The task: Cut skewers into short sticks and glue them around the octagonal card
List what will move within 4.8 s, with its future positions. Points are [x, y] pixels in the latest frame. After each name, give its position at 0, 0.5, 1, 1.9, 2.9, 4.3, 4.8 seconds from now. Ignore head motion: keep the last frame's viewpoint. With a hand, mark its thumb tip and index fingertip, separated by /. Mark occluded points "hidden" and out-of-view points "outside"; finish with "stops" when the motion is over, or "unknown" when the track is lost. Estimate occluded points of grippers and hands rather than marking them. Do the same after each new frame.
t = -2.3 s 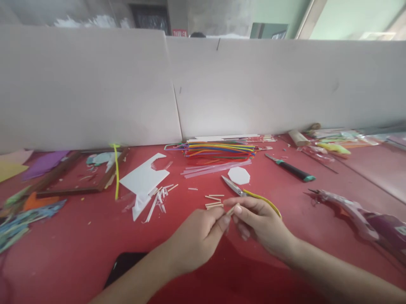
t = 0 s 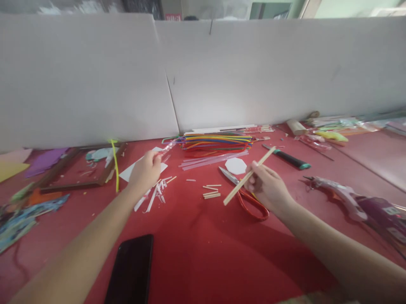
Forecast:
long wooden skewer: [249, 176] [236, 184] [234, 181] [249, 181] [239, 184] [225, 178] [208, 189]
long wooden skewer: [251, 177] [237, 186] [236, 182] [263, 146] stops
clear plastic wrapper with red print: [164, 152] [148, 176] stops
short wooden stick: [212, 197] [212, 197] [212, 197] [212, 197] [212, 197] [214, 188] [209, 192]
left hand: [160, 157]/[161, 158] [206, 173]/[206, 172] [222, 197]/[223, 198] [230, 214]/[224, 222] [216, 204]/[218, 204] [215, 190]/[215, 186] [213, 192]/[213, 191]
right hand: [252, 162]/[249, 172] [239, 174]/[236, 182] [234, 183]/[232, 188] [245, 185]/[234, 188] [228, 195]/[222, 191] [235, 189]/[235, 193] [230, 195]/[228, 185]

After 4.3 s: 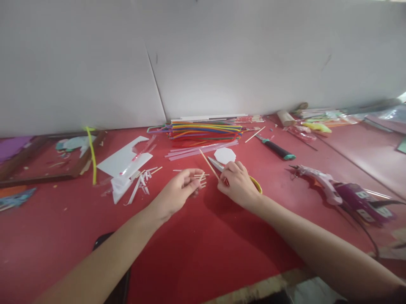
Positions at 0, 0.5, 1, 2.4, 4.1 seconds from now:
long wooden skewer: [213, 169] [193, 180] [231, 164] [245, 162] [244, 150]
short wooden stick: [199, 178] [195, 182] [201, 187] hidden hidden
left hand: [200, 181]/[202, 177] [199, 182]/[199, 181] [205, 190]/[205, 191] [210, 204]/[208, 192] unknown
right hand: [222, 179]/[222, 184] [215, 185]/[215, 175] [216, 185]/[214, 186] [222, 180]/[221, 183] [229, 161]/[232, 164]

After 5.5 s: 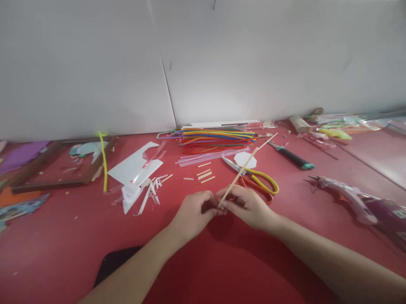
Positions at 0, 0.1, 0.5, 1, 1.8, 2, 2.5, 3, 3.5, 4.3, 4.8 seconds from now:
long wooden skewer: [240, 174] [239, 180] [215, 207] [224, 188] [209, 178] [206, 176] [209, 183] [206, 177] [207, 178] [208, 177] [211, 182]
pink hot glue gun: [346, 192] [346, 192] [346, 192] [346, 192] [346, 192] [346, 192] [349, 192] [308, 182] [276, 170] [281, 166] [281, 166]
short wooden stick: [218, 207] [217, 207] [216, 207] [215, 207] [214, 201] stops
left hand: [220, 212]/[219, 212] [218, 211]/[217, 213] [215, 210]/[213, 204] [212, 208]/[216, 199] [214, 206]/[214, 203] [214, 206]/[213, 204] [216, 207]/[214, 207] [216, 206]/[213, 205] [216, 207]/[213, 206] [217, 206]/[214, 206] [216, 207]/[216, 208]
right hand: [222, 205]/[217, 199] [222, 207]/[217, 201] [219, 211]/[214, 211] [220, 206]/[215, 206] [223, 208]/[214, 205] [222, 207]/[213, 203] [342, 196]/[354, 192] [313, 192]/[318, 195] [282, 183]/[283, 178] [296, 180]/[293, 176] [260, 190]/[256, 184]

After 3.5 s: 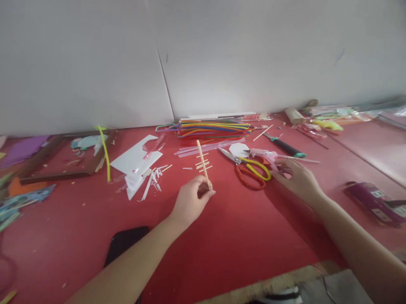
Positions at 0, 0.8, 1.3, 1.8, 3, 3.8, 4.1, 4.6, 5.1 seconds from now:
long wooden skewer: [204, 166] [205, 166] [208, 170] [217, 170] [215, 174] [218, 175] [217, 174] stops
scissors with yellow and red handles: [243, 164] [243, 164] [243, 164] [262, 171] [249, 186] [243, 185] [240, 185] stops
right hand: [274, 171]/[275, 166] [287, 168]/[285, 164] [253, 177]/[250, 172] [259, 182]/[271, 172] [249, 193]/[251, 181] [239, 198]/[246, 183] [238, 196]/[246, 183] [244, 189]/[244, 182] [244, 189]/[244, 182]

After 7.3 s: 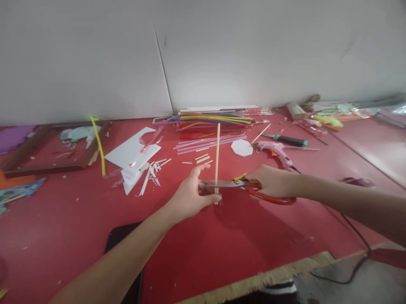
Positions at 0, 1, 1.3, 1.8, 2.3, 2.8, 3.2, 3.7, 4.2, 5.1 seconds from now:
long wooden skewer: [218, 162] [219, 173] [220, 163] [256, 120] [253, 135] [243, 156] [239, 154] [249, 162] [249, 158] [257, 175]
scissors with yellow and red handles: [246, 186] [251, 194] [248, 188] [252, 160] [249, 168] [239, 186] [237, 184] [235, 188] [235, 187] [235, 191]
short wooden stick: [216, 196] [214, 204] [214, 194] [206, 177] [201, 178] hidden hidden hidden hidden hidden
left hand: [220, 197]/[210, 167] [223, 207]/[205, 172] [220, 194]/[205, 166] [203, 180]/[207, 179] [202, 179]/[205, 173] [220, 191]/[219, 190] [216, 190]/[216, 187] [215, 196]/[217, 192] [214, 191]/[218, 199] [209, 196]/[213, 197]
right hand: [251, 189]/[256, 193] [259, 203]/[267, 203] [252, 196]/[262, 196] [248, 171]/[256, 173] [247, 176]/[256, 175] [244, 191]/[247, 188] [241, 190]/[243, 186] [236, 196]/[233, 186] [238, 198]/[238, 190] [236, 197]/[234, 188]

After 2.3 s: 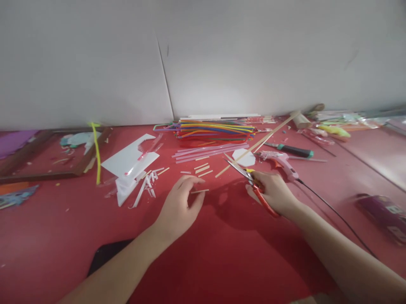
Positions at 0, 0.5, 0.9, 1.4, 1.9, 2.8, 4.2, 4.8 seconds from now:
long wooden skewer: [257, 145] [246, 169] [242, 167] [253, 176] [252, 171] [261, 191] [261, 184] [268, 185]
scissors with yellow and red handles: [252, 181] [241, 201] [239, 198] [237, 203] [237, 202] [236, 207] stops
left hand: [202, 192]/[204, 185] [220, 208]/[219, 207] [215, 206]/[216, 203] [214, 212]/[217, 209] [214, 207]/[218, 217] [207, 213]/[212, 214] [207, 211]/[216, 213] [208, 213]/[218, 215]
right hand: [250, 189]/[260, 189] [247, 206]/[250, 203] [244, 205]/[246, 201] [239, 212]/[235, 201] [241, 214]/[240, 206] [237, 214]/[236, 204] [241, 216]/[238, 207] [241, 218]/[239, 210]

